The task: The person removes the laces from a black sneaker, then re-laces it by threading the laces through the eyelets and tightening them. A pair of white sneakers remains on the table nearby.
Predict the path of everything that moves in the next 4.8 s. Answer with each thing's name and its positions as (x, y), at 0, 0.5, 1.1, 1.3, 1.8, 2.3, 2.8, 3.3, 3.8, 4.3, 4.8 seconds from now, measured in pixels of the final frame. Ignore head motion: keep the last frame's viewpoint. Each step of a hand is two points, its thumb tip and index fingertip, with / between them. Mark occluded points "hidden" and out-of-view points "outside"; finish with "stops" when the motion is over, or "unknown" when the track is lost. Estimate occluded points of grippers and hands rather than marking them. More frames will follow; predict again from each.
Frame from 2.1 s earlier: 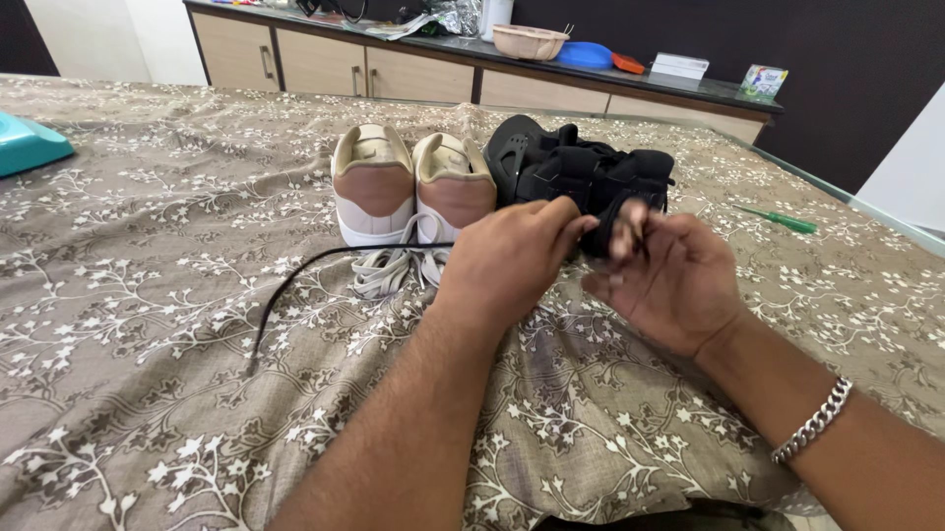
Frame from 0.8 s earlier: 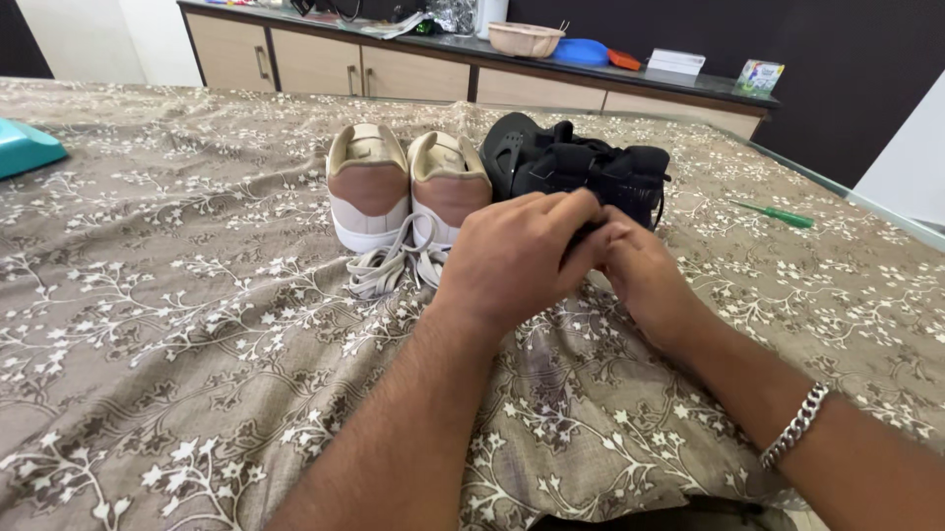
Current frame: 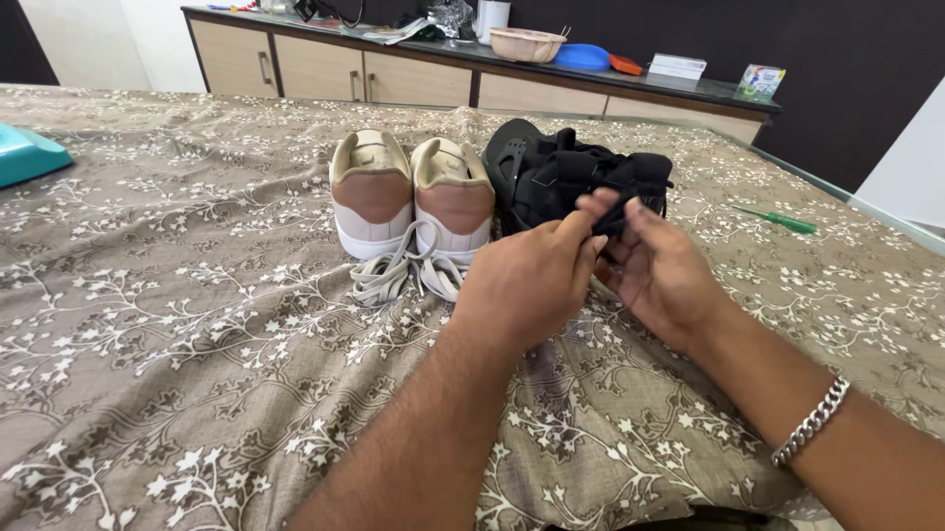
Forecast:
black shoelace: (608, 233) (587, 261) (584, 260) (587, 251) (583, 258) (589, 262) (569, 279) (574, 269) (585, 286) (593, 291) (582, 281)
left hand: (597, 242)/(586, 227) (585, 278)/(586, 229) (578, 275)/(586, 220) (582, 273)/(578, 202) (555, 253)/(567, 235) (553, 252)/(558, 241) (533, 275)/(552, 264) (589, 280)/(584, 247) (564, 264)/(566, 244) (586, 339)/(584, 318) (549, 273)/(543, 269)
right hand: (636, 202)/(602, 204) (607, 247)/(590, 264) (594, 258)/(582, 263) (606, 247)/(590, 258) (620, 244)/(610, 231) (617, 238)/(591, 253) (589, 261)/(583, 278) (590, 266)/(570, 272) (574, 283)/(583, 270) (596, 267)/(582, 256) (621, 264)/(602, 251)

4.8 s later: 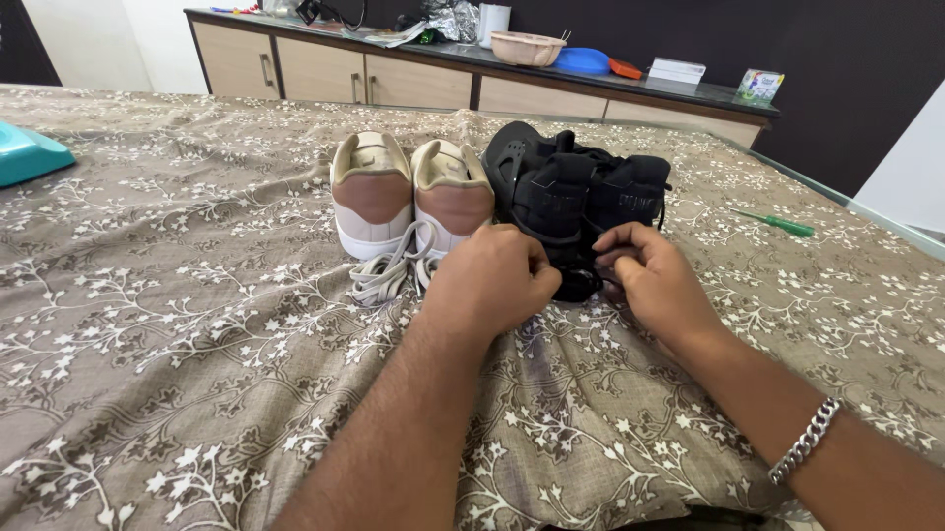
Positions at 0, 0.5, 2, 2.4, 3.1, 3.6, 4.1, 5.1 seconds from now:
black shoelace: (577, 280) (575, 281) (563, 290) (556, 284) (571, 289) stops
black sneaker with laces: (626, 192) (626, 192) (626, 192) (626, 192) (626, 192) (626, 192) (626, 192) (634, 174)
white and tan sneaker: (371, 193) (371, 193) (371, 193) (371, 193) (371, 193) (358, 163) (351, 172) (375, 190)
white shoelace: (380, 279) (380, 279) (369, 271) (342, 270) stops
left hand: (544, 272)/(538, 268) (558, 280)/(547, 262) (357, 261)/(350, 225) (505, 319)/(508, 295) (491, 276)/(475, 250) (469, 229)/(441, 146) (484, 224)/(450, 183) (578, 311)/(589, 288)
right hand: (616, 263)/(597, 250) (590, 260)/(596, 254) (550, 319)/(563, 300) (556, 300)/(566, 293) (556, 306)/(557, 279) (565, 225)/(599, 146) (539, 196)/(570, 149) (633, 211)/(683, 143)

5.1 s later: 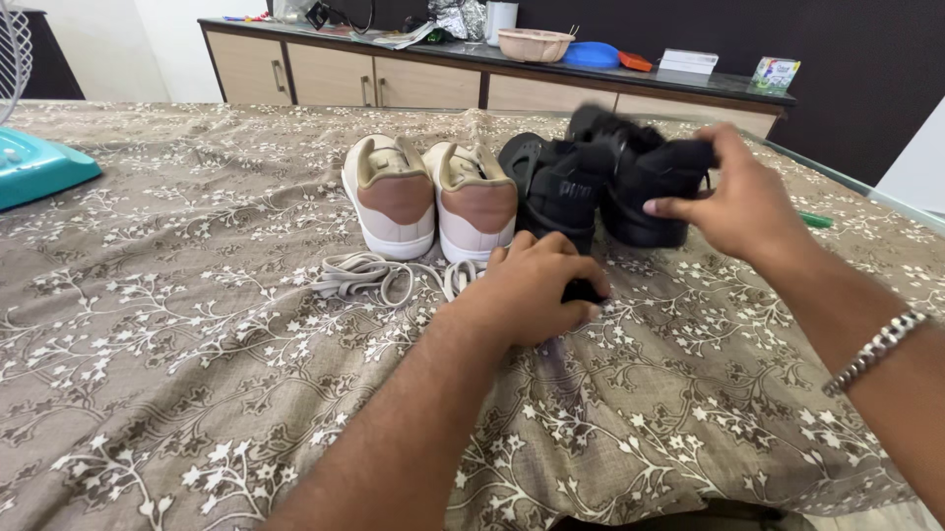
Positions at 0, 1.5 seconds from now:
black sneaker with laces: (644, 177) (540, 182)
left hand: (590, 313)/(601, 289) (531, 197)/(484, 130)
right hand: (644, 211)/(693, 142) (608, 274)/(624, 244)

